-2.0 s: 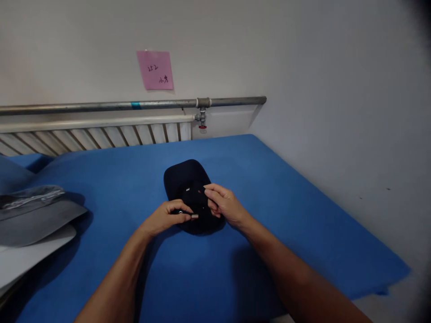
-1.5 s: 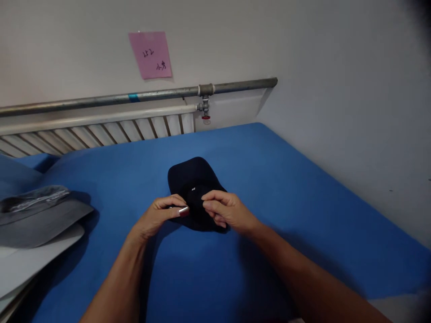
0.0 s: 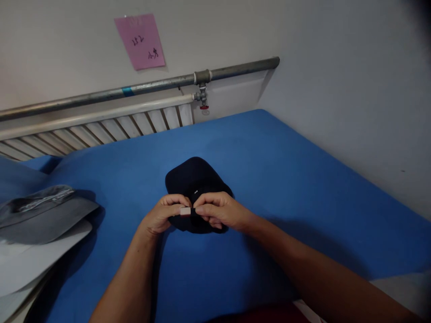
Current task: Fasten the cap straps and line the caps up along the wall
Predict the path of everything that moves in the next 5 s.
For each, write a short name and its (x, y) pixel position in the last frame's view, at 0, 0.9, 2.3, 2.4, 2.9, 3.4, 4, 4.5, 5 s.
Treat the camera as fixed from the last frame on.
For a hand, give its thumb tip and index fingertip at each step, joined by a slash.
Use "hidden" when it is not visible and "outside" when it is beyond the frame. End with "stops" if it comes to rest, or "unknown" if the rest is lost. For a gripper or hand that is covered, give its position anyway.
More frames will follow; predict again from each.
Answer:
navy baseball cap: (197, 192) (197, 192) (198, 194) (198, 194) (199, 195) (199, 196) (201, 194) (203, 206) (202, 200)
left hand: (188, 208)/(187, 209) (186, 207)/(184, 208) (193, 213)/(193, 216) (195, 216)/(194, 218) (198, 213)/(197, 216) (185, 223)/(184, 225) (193, 223)/(186, 230) (170, 195)/(170, 197) (180, 190)/(171, 197)
right hand: (197, 209)/(196, 211) (209, 206)/(204, 202) (205, 216)/(202, 214) (205, 218)/(201, 216) (204, 219)/(202, 218) (206, 217)/(205, 218) (197, 229)/(195, 225) (225, 171)/(224, 170) (223, 175)/(218, 170)

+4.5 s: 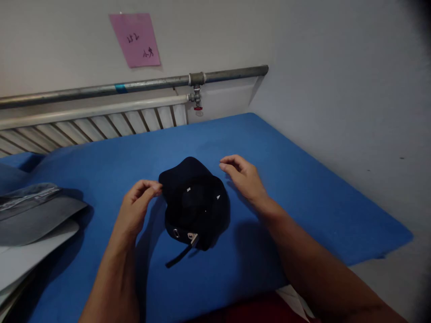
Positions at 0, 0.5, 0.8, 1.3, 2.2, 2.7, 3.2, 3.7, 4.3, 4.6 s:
navy baseball cap: (195, 202) (195, 197) (194, 192) (193, 187) (191, 191) (190, 193) (189, 195) (187, 196) stops
left hand: (163, 192)/(163, 194) (173, 187)/(164, 195) (165, 191)/(168, 181) (173, 218)/(180, 209) (175, 219)/(176, 216) (178, 213)/(180, 214) (182, 216)/(183, 218) (181, 218)/(188, 209) (181, 204)/(186, 199) (183, 205)/(184, 196)
right hand: (217, 168)/(216, 168) (215, 173)/(210, 169) (220, 161)/(218, 159) (184, 229)/(179, 214) (187, 216)/(190, 218) (185, 210)/(179, 207) (188, 208)/(189, 212) (188, 210)/(188, 210) (192, 205)/(193, 210) (192, 206)/(194, 210)

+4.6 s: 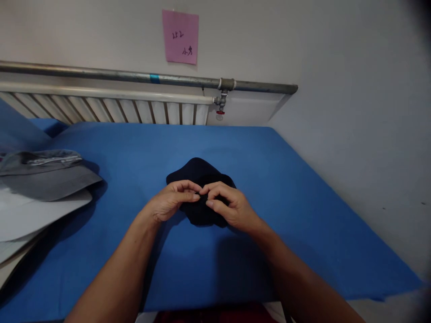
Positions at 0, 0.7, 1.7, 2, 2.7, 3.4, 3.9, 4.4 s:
left hand: (200, 198)/(202, 190) (202, 197)/(200, 191) (205, 203)/(199, 197) (206, 199)/(200, 196) (204, 200)/(200, 197) (201, 207)/(207, 204) (210, 210)/(207, 214) (211, 212)/(206, 220)
right hand: (209, 201)/(211, 205) (210, 201)/(213, 206) (208, 208)/(209, 215) (205, 204)/(207, 209) (208, 203)/(208, 202) (230, 198)/(222, 199) (229, 200)/(220, 203) (228, 202)/(222, 204)

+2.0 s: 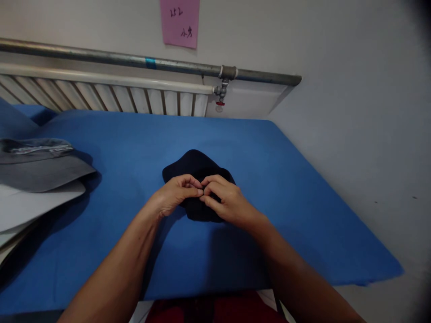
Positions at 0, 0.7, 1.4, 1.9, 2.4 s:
left hand: (205, 192)/(200, 188) (204, 192)/(199, 189) (201, 199)/(207, 196) (210, 202)/(207, 206) (211, 204)/(205, 212)
right hand: (204, 197)/(206, 202) (207, 195)/(207, 195) (230, 190)/(222, 191) (229, 192)/(220, 195) (228, 194)/(222, 196)

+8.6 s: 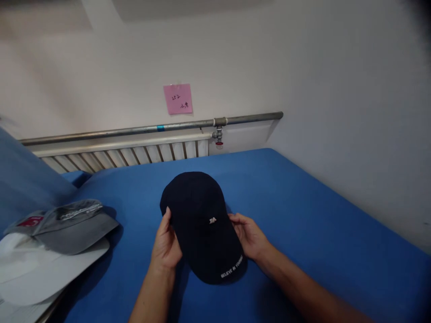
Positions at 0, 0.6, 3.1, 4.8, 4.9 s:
navy baseball cap: (202, 225) (178, 215) (276, 154) stops
gray cap with red logo: (69, 225) (69, 225) hidden (265, 227) (252, 235)
left hand: (174, 209)/(182, 201) (151, 207)/(160, 196) unknown
right hand: (227, 218)/(227, 217) (220, 224)/(221, 227) (299, 171)/(300, 169) (269, 210)/(266, 210) (260, 210)/(260, 212)

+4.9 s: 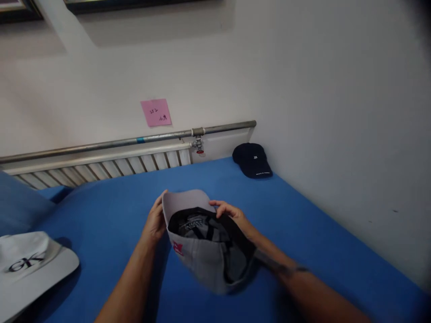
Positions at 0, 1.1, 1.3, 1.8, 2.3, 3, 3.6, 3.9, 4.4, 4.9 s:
gray cap with red logo: (207, 242) (194, 228) (192, 232) (189, 236) (182, 231) (184, 228) (183, 229) stops
left hand: (171, 202)/(169, 194) (175, 222)/(175, 220) (182, 232)/(185, 227) (181, 238)/(181, 233) (175, 235)/(176, 227) (178, 231)/(177, 228) (180, 233)/(179, 229) (181, 234)/(180, 232) (182, 235)/(181, 233) (182, 236)/(183, 235)

